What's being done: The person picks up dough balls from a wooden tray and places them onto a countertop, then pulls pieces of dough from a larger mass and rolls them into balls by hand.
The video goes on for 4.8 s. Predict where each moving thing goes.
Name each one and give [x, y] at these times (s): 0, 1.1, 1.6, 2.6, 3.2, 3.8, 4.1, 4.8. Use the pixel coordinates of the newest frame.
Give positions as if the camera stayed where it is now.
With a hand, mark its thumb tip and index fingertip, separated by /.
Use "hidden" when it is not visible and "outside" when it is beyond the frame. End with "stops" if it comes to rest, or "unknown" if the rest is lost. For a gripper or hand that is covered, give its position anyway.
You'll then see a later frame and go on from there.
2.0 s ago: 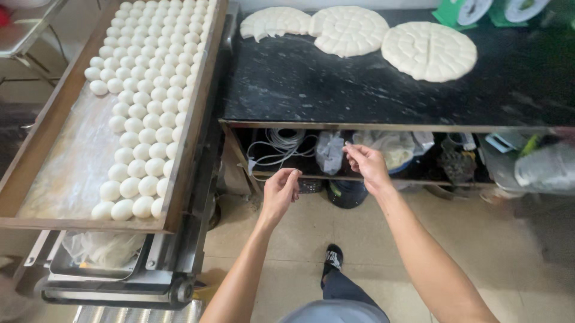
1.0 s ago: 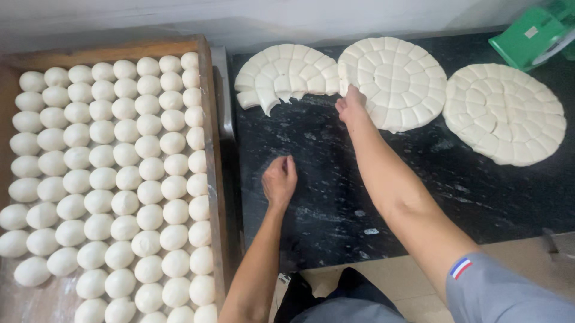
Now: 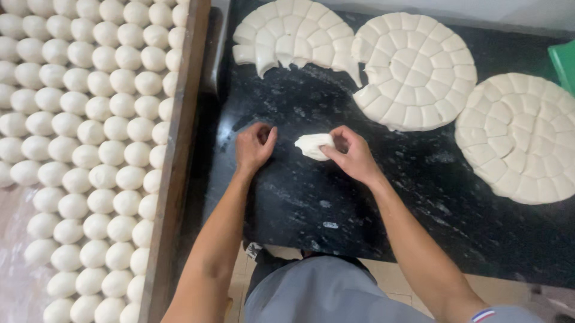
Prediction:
small white dough piece: [314, 146] [299, 134] [303, 119] [318, 100] [132, 127] outside outside outside
left hand: [276, 129]/[270, 130] [233, 148]/[228, 149] [234, 148]/[228, 149] [234, 147]/[235, 145] [48, 192]/[63, 187] [31, 217]/[48, 210] [61, 181]/[78, 176] [257, 138]/[254, 139]
right hand: [325, 147]/[330, 138] [292, 131]/[299, 128] [294, 115]/[301, 112] [310, 95]/[318, 97] [167, 129]/[159, 101] outside [19, 132]/[10, 120] [347, 53]/[358, 61]

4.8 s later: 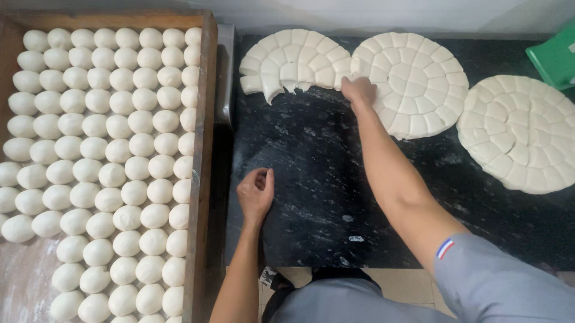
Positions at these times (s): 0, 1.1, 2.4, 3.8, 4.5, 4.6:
small white dough piece: [356, 83] [335, 163] [328, 168] [86, 229] [33, 251] [33, 251]
left hand: [270, 170]/[266, 171] [271, 167]/[265, 169] [268, 171]/[260, 170] [82, 265]/[95, 252] [136, 213]/[146, 204] [183, 191]/[192, 183]
right hand: [343, 78]/[354, 85] [348, 134]/[350, 128] [318, 166]/[322, 160] [94, 241]/[62, 225] [117, 174]/[107, 154] [195, 139]/[193, 123]

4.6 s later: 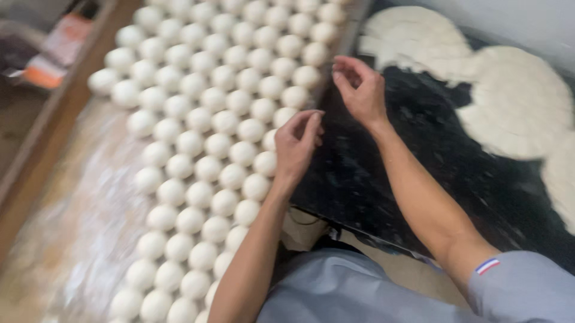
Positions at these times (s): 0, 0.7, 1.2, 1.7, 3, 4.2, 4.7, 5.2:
small white dough piece: hidden [469, 117] [420, 129] hidden [402, 112] [214, 101] [115, 104] [115, 104]
left hand: [318, 117]/[323, 114] [376, 138]/[367, 139] [378, 136]/[371, 136] [345, 140]/[344, 136] [353, 141]/[347, 138] [208, 136]/[217, 131] [188, 150]/[197, 144] [365, 127]/[366, 124]
right hand: [336, 77]/[338, 61] [468, 125]/[467, 112] [426, 142]/[429, 118] [379, 159]/[384, 155] [385, 106]/[395, 107] [220, 116]/[207, 88] [134, 103]/[106, 62] [387, 72]/[389, 63]

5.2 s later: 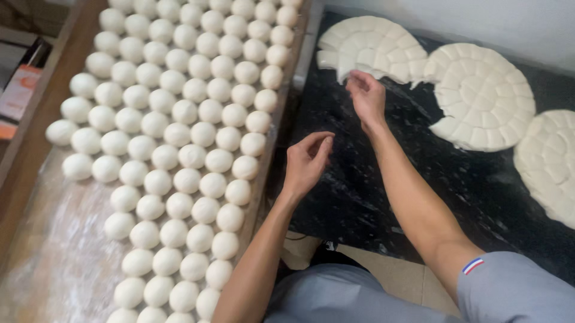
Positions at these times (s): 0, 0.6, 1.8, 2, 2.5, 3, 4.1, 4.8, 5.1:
small white dough piece: hidden [438, 75] [402, 140] [387, 157] [379, 152] [378, 146] [401, 127] [75, 156] [40, 158]
left hand: [329, 139]/[332, 135] [360, 141]/[353, 141] [357, 138]/[349, 136] [340, 139]/[335, 135] [323, 148]/[318, 145] [325, 147]/[319, 144] [324, 141]/[321, 136] [136, 182]/[145, 174] [125, 192]/[134, 185]
right hand: [349, 81]/[350, 71] [442, 67]/[433, 72] [397, 127]/[400, 123] [372, 157]/[374, 153] [361, 151]/[368, 146] [361, 151]/[367, 146] [388, 137]/[402, 116] [112, 152]/[86, 131] [65, 152]/[44, 137]

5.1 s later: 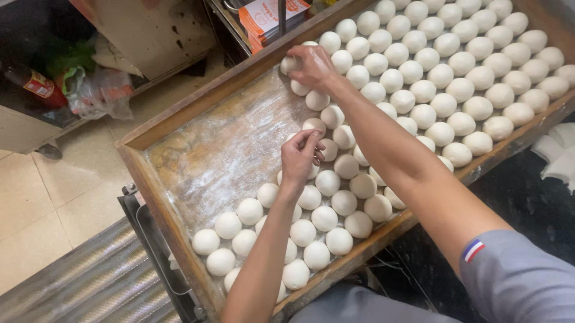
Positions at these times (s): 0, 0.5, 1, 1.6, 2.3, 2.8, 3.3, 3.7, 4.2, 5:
small white dough piece: [291, 66] [309, 63] stops
small white dough piece: outside outside outside outside [528, 259] [508, 223] [525, 226] [551, 231] [557, 231] [558, 246]
left hand: [317, 133]/[322, 131] [459, 158]/[462, 160] [512, 241]/[504, 239] [516, 247]/[507, 242] [484, 215]/[481, 211] [484, 220]/[478, 213] [484, 220]/[478, 213] [487, 220]/[481, 212] [488, 221]/[481, 213] [506, 196]/[501, 188]
right hand: [291, 68]/[288, 48] [504, 132]/[508, 123] outside outside [544, 274]/[565, 269] [499, 206]/[515, 216] [510, 211]/[530, 218] [547, 214]/[560, 221] [548, 217]/[558, 222] [547, 248]/[564, 235]

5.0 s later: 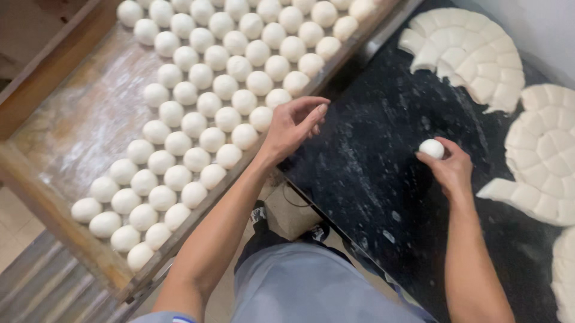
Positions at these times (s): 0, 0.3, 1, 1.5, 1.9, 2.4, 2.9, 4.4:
small white dough piece: [431, 150] [300, 88] [158, 74] stops
small white dough piece: [498, 190] [498, 190] [498, 190] [498, 190] [511, 188] [450, 206] [409, 176] [414, 150]
left hand: [323, 108]/[328, 103] [225, 98]/[234, 94] [212, 100]/[222, 96] [367, 149]/[370, 149] [383, 176]/[381, 171] [381, 171]/[378, 167] [355, 146]/[353, 142] [350, 147]/[347, 143]
right hand: [418, 154]/[434, 139] [294, 105]/[298, 76] [200, 66]/[199, 40] [480, 187]/[476, 185] [516, 180]/[509, 185] [441, 203]/[455, 203] [397, 166]/[400, 167] [398, 139]/[406, 145]

